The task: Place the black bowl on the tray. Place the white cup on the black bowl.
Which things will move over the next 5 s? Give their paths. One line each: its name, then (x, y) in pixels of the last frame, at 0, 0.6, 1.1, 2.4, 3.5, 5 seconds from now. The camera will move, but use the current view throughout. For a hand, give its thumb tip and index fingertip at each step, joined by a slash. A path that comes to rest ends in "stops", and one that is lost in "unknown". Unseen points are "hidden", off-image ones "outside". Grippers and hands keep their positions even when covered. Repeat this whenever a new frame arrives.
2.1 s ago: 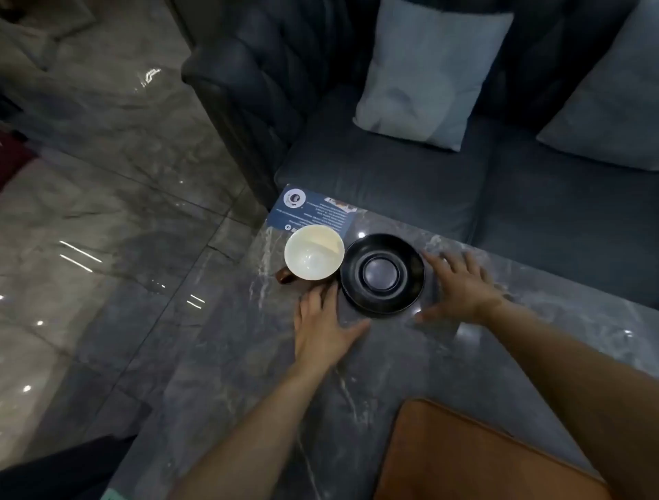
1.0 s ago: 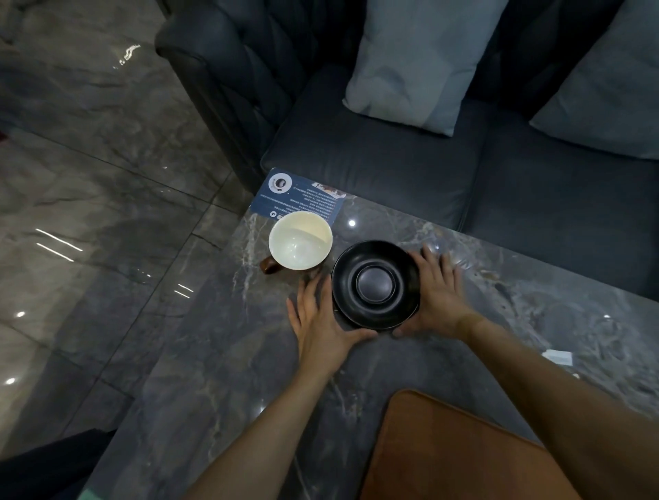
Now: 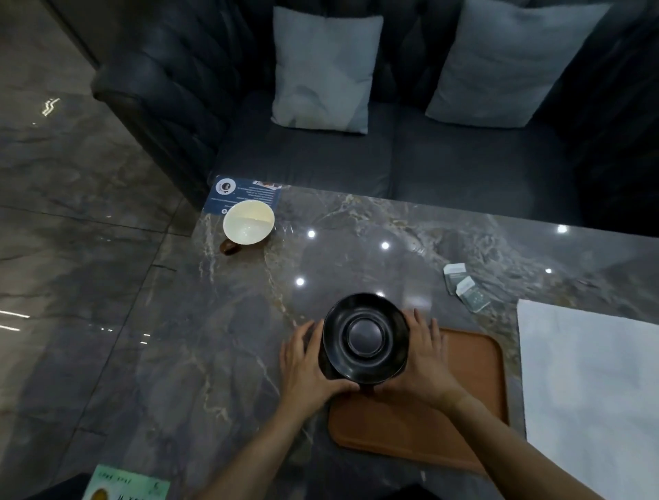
black shallow bowl: (366, 337) (377, 385) stops
left hand: (361, 385)/(324, 320) (365, 432)/(335, 355) (357, 432)/(331, 356) (350, 429)/(323, 365) (256, 442)/(249, 431) (226, 252)/(225, 241)
right hand: (370, 386)/(406, 310) (372, 438)/(420, 364) (372, 439)/(416, 365) (404, 435)/(428, 379) (382, 437)/(386, 412) (257, 240)/(265, 200)

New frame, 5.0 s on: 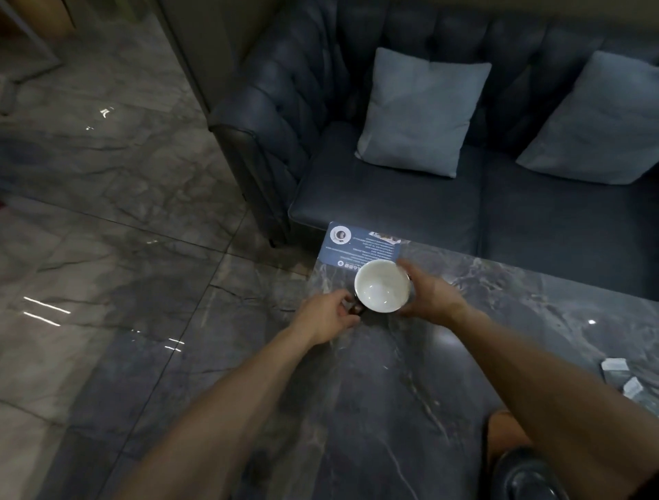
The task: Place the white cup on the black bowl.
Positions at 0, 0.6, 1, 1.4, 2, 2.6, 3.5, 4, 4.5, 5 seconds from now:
white cup with brown handle: (382, 287) (383, 294) (400, 327) (441, 394) (576, 497) outside outside outside outside outside
left hand: (359, 318)/(352, 303) (358, 316)/(357, 311) (363, 344)/(364, 335) (395, 395)/(396, 380) (504, 475)/(512, 464) outside outside/(509, 482) outside/(512, 490) outside/(510, 494) outside/(494, 498)
right hand: (393, 308)/(399, 261) (390, 326)/(395, 273) (400, 368)/(419, 307) (436, 457)/(469, 378) outside/(621, 485) outside outside outside outside outside

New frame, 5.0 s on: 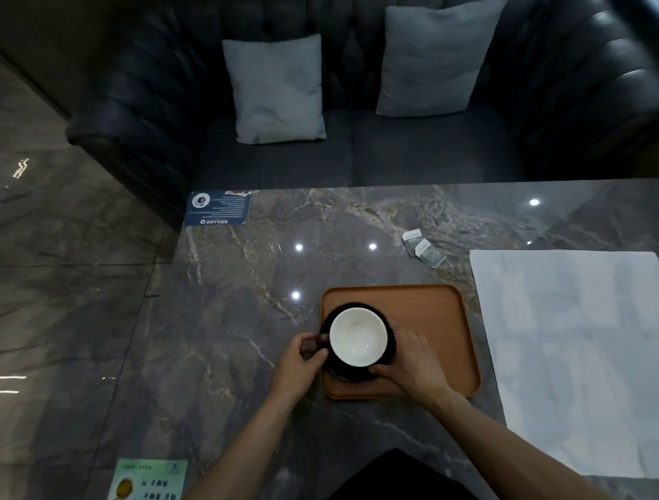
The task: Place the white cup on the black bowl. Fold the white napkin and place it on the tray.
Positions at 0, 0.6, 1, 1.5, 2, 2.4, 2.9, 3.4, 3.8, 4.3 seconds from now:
white napkin: (579, 350) (579, 350) (579, 350) (579, 350) (579, 350) (579, 350) (579, 350) (576, 355) (581, 355) (566, 337)
left hand: (325, 351)/(317, 342) (352, 404)/(346, 393) (411, 421)/(402, 400) (523, 455)/(509, 427) (546, 484)/(540, 457) outside/(544, 489) (555, 482)/(552, 460) outside (592, 438)/(586, 444) (539, 330)/(540, 335)
right hand: (371, 367)/(385, 317) (430, 392)/(434, 382) (510, 426)/(507, 413) (645, 466)/(623, 441) outside outside outside outside outside outside

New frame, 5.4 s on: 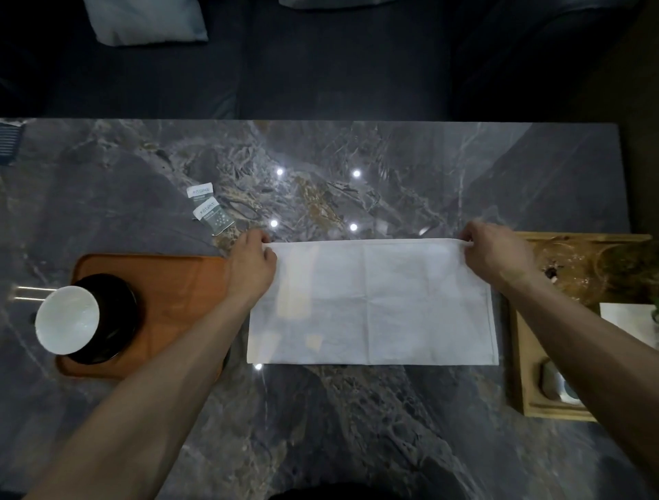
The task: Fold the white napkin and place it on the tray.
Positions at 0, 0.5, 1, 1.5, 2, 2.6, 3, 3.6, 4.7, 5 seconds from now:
white napkin: (370, 302) (371, 302) (371, 304) (370, 303) (370, 303) (334, 318) (371, 331) (392, 328) (389, 323) (388, 323)
left hand: (266, 250)/(264, 243) (371, 303)/(366, 272) (294, 319)/(291, 284) (295, 299)/(249, 275) (265, 289)/(264, 294) (235, 287)/(236, 293) (331, 309)/(323, 314) (430, 320)/(419, 321) (458, 328)/(444, 325) (455, 351)/(446, 328)
right hand: (474, 247)/(464, 241) (375, 301)/(379, 269) (433, 328)/(443, 294) (432, 330)/(443, 294) (433, 357)/(450, 318) (405, 386)/(422, 345) (442, 399)/(457, 360) (437, 397)/(453, 357) stops

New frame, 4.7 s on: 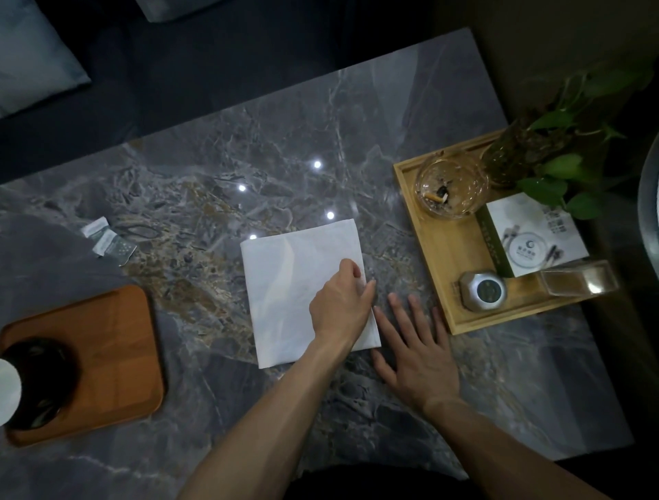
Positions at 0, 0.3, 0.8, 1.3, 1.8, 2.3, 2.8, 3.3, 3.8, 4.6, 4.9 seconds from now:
white napkin: (308, 294) (308, 294) (305, 291) (305, 291) (305, 291) (305, 291) (305, 291) (305, 291) (309, 286) (300, 291) (297, 307)
left hand: (370, 276)/(356, 277) (375, 298)/(361, 279) (363, 310)/(359, 285) (340, 312)/(333, 276) (293, 282)/(276, 250) (282, 275)/(252, 242) (272, 328)/(251, 292) (249, 276)/(240, 254) (252, 255)/(240, 238) (232, 252)/(231, 248) (227, 289)/(224, 284)
right hand: (376, 350)/(382, 305) (375, 351)/(383, 305) (376, 352)/(381, 306) (349, 315)/(352, 278) (315, 299)/(319, 264) (315, 299)/(318, 264) (316, 301)/(317, 263) (314, 261)/(313, 229) (323, 242)/(318, 210) (325, 228)/(324, 226) (333, 257)/(329, 255)

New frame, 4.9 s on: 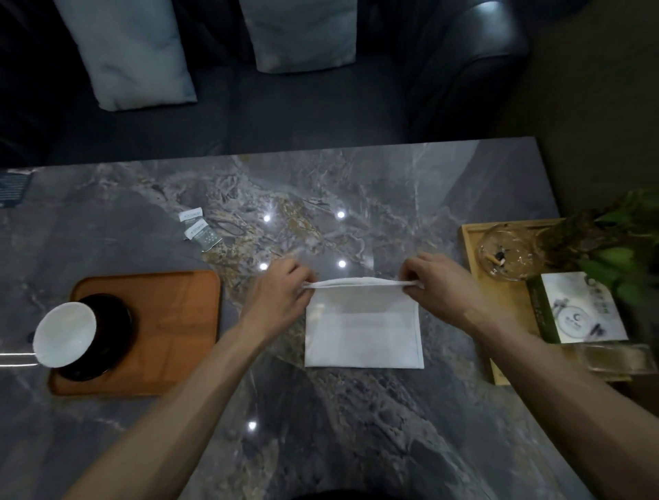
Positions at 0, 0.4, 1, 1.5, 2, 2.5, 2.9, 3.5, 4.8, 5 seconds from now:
white napkin: (364, 322) (364, 336) (363, 337) (365, 341) (361, 339) (361, 339) (361, 339) (361, 339) (363, 345) (356, 350)
left hand: (309, 290)/(308, 285) (301, 347)/(306, 333) (306, 365)/(306, 354) (313, 372)/(308, 361) (355, 330)/(351, 314) (360, 334)/(354, 305) (360, 337)/(354, 303) (330, 344)/(319, 304) (320, 347)/(307, 331) (309, 348)/(305, 340)
right hand: (407, 285)/(404, 283) (411, 335)/(398, 323) (403, 357)/(400, 346) (402, 376)/(402, 356) (372, 328)/(375, 309) (368, 334)/(371, 301) (368, 335)/(372, 301) (381, 340)/(389, 304) (410, 390)/(419, 349) (406, 388)/(410, 358)

